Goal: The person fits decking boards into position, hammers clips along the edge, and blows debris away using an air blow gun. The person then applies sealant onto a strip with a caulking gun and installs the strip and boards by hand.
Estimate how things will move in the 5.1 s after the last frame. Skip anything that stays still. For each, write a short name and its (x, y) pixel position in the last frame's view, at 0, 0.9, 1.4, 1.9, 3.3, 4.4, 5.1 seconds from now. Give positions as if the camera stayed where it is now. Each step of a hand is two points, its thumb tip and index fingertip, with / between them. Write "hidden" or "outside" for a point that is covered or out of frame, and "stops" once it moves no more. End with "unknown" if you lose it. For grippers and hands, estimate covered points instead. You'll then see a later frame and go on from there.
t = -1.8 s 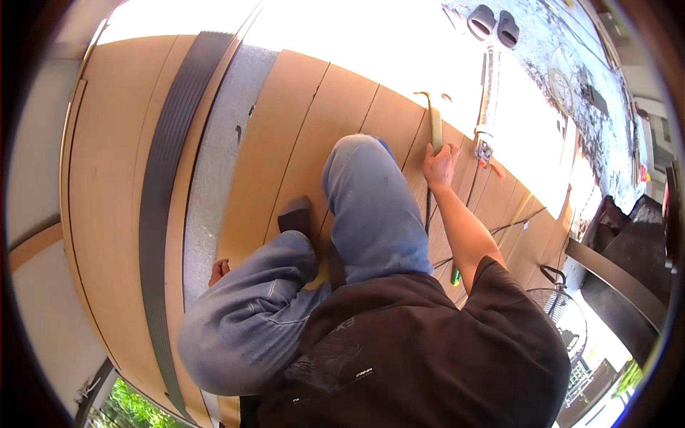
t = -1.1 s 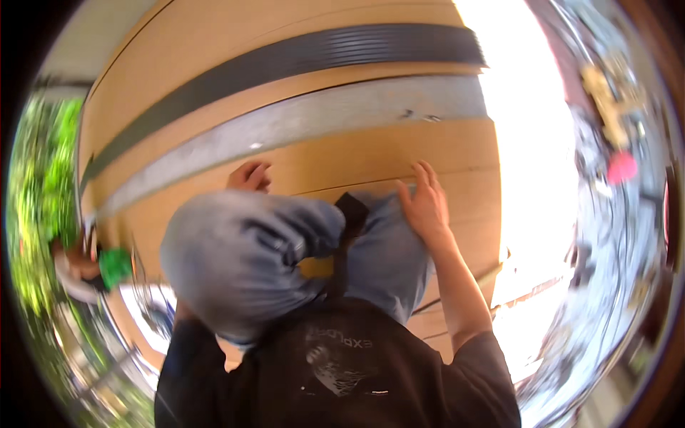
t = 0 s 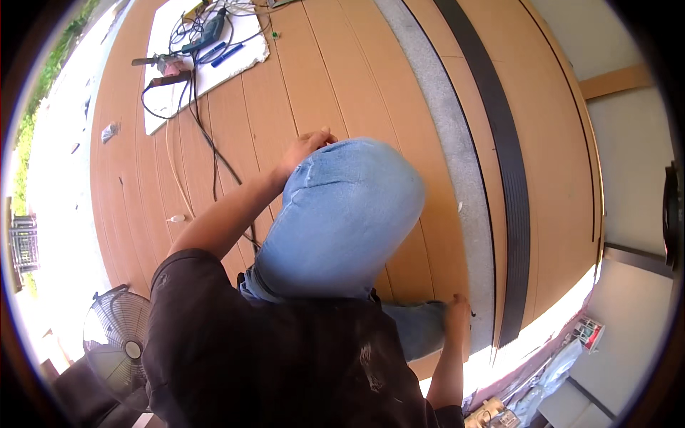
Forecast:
orange air blow gun: hidden hidden hidden outside (422, 30) (530, 110) (498, 112)
translucent air hose: hidden hidden (246, 4) (246, 4) (320, 23) (336, 57) (313, 58)
left hand: (325, 133)/(335, 141) (324, 74)/(356, 77) outside (284, 5)/(279, 0) (416, 44)/(417, 44) (333, 59)/(316, 43) (306, 50)/(304, 42)
right hand: (457, 299)/(457, 294) (363, 79)/(367, 83) (353, 81)/(356, 79) (351, 82)/(353, 78) (438, 79)/(441, 65) (532, 110)/(529, 104) (514, 125)/(500, 115)

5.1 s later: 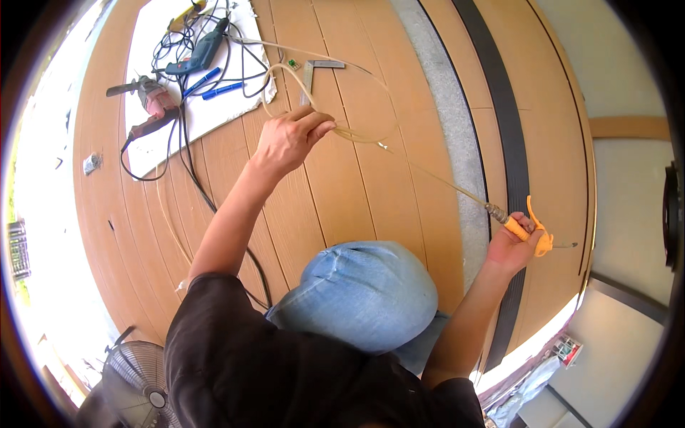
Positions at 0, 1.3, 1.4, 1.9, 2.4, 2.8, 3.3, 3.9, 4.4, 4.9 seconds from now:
orange air blow gun: (535, 238) (350, 117) (340, 116) (294, 122) (205, 143) (485, 185) (540, 285) (545, 297) (548, 306) (498, 286)
translucent air hose: (340, 131) (306, 197) (290, 205) (281, 86) (310, 197) (274, 169) (329, 90) (332, 126) (438, 262) (414, 246)
left hand: (335, 127)/(331, 111) (333, 226)/(339, 216) (328, 217)/(340, 203) (290, 124)/(302, 127) (211, 145)/(216, 133) (388, 165)/(405, 127) (263, 86)/(238, 91) (245, 82)/(249, 88) (290, 80)/(287, 63) (327, 219)/(331, 211)
right hand: (542, 233)/(533, 225) (342, 115)/(331, 119) (333, 117)/(321, 124) (306, 131)/(290, 151) (366, 132)/(371, 121) (463, 189)/(458, 160) (543, 287)/(540, 269) (547, 403)/(545, 400) (536, 324)/(537, 321) (499, 299)/(502, 304)

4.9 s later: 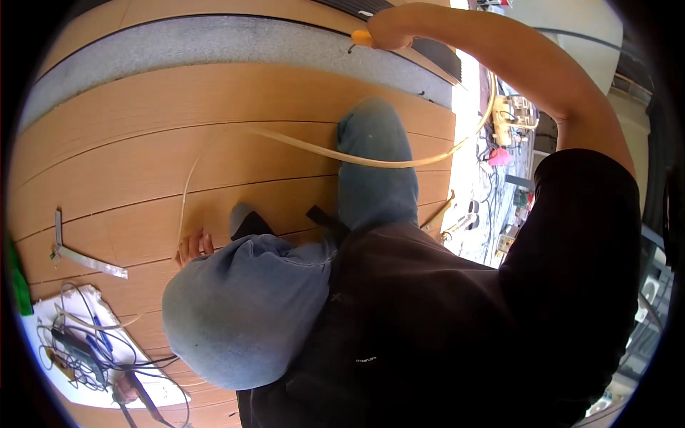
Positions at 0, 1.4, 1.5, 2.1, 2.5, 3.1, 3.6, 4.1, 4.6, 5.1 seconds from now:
orange air blow gun: (364, 39) (464, 122) (439, 99) (452, 106) (454, 127) (388, 59) (289, 49) (171, 38) hidden hidden
translucent air hose: (257, 133) (336, 216) (333, 219) (319, 194) (321, 205) (277, 173) (267, 226) (157, 201) (104, 216) (29, 245)
right hand: (382, 46)/(393, 43) (456, 127)/(460, 126) (436, 109)/(441, 105) (450, 110)/(451, 113) (452, 131)/(454, 129) (394, 69)/(394, 58) (285, 57)/(283, 58) (172, 32)/(170, 51) unknown

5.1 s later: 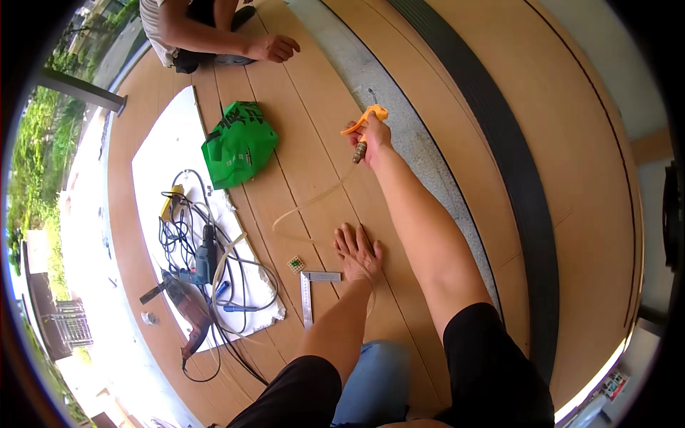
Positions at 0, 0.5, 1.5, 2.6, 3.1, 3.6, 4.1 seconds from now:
orange air blow gun: (370, 118) (349, 46) hidden hidden hidden hidden hidden
translucent air hose: (284, 217) (296, 186) (358, 238) hidden hidden hidden hidden
left hand: (376, 244)/(357, 226) (384, 244)/(367, 227) (373, 236)/(355, 218) (273, 389)/(273, 378) (336, 404)/(340, 389) (403, 320)/(404, 300) (435, 278)/(438, 255)
right hand: (372, 113)/(362, 120) (364, 68)/(344, 74) (442, 368)/(458, 356) (455, 372)/(472, 365) (442, 378)/(461, 369) (444, 383)/(460, 376) (445, 356)/(458, 343)

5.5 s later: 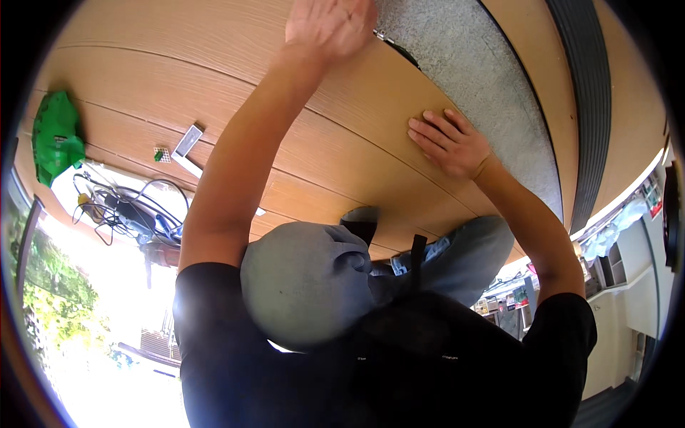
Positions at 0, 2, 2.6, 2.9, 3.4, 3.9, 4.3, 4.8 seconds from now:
left hand: (366, 6)/outside outside outside outside outside (281, 416)/(269, 417) (272, 399)/(260, 385) (396, 179)/(395, 112)
right hand: (431, 149)/(413, 130) (425, 130)/(428, 108) (449, 126)/(453, 105) (437, 139)/(438, 122) (461, 160)/(465, 145) (460, 147)/(457, 134) (464, 131)/(455, 128) (487, 165)/(489, 155)

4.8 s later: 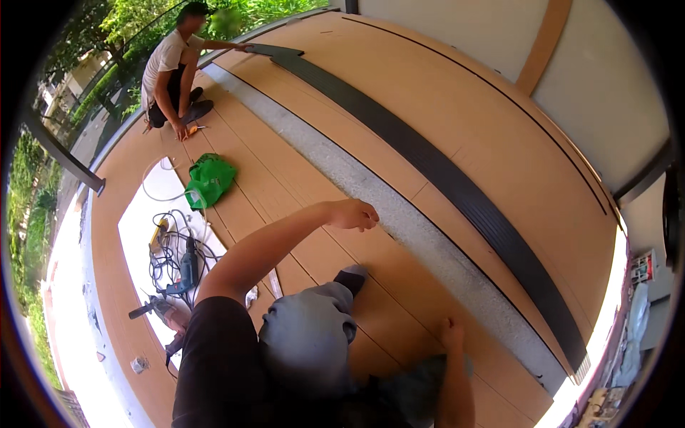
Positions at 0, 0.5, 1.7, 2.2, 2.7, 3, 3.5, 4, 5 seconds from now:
long decking board with black ribbed underside: (455, 184) (455, 184) (421, 109) (414, 115) (438, 133) (445, 149) (446, 146) (444, 145) (436, 131)
left hand: (374, 226)/(376, 221) (401, 222)/(402, 222) (406, 160)/(404, 160) (415, 158)/(413, 162) (449, 153)/(444, 152) (432, 179)/(431, 176) (418, 178)/(419, 174) (419, 178)/(422, 174) (437, 148)/(437, 138)
right hand: (448, 317)/(450, 315) (455, 310)/(455, 311) (496, 251)/(501, 230) (508, 254)/(506, 236) (536, 233)/(532, 226) (520, 225)/(522, 222) (518, 223)/(523, 218) (521, 224)/(526, 219) (539, 255)/(541, 250)

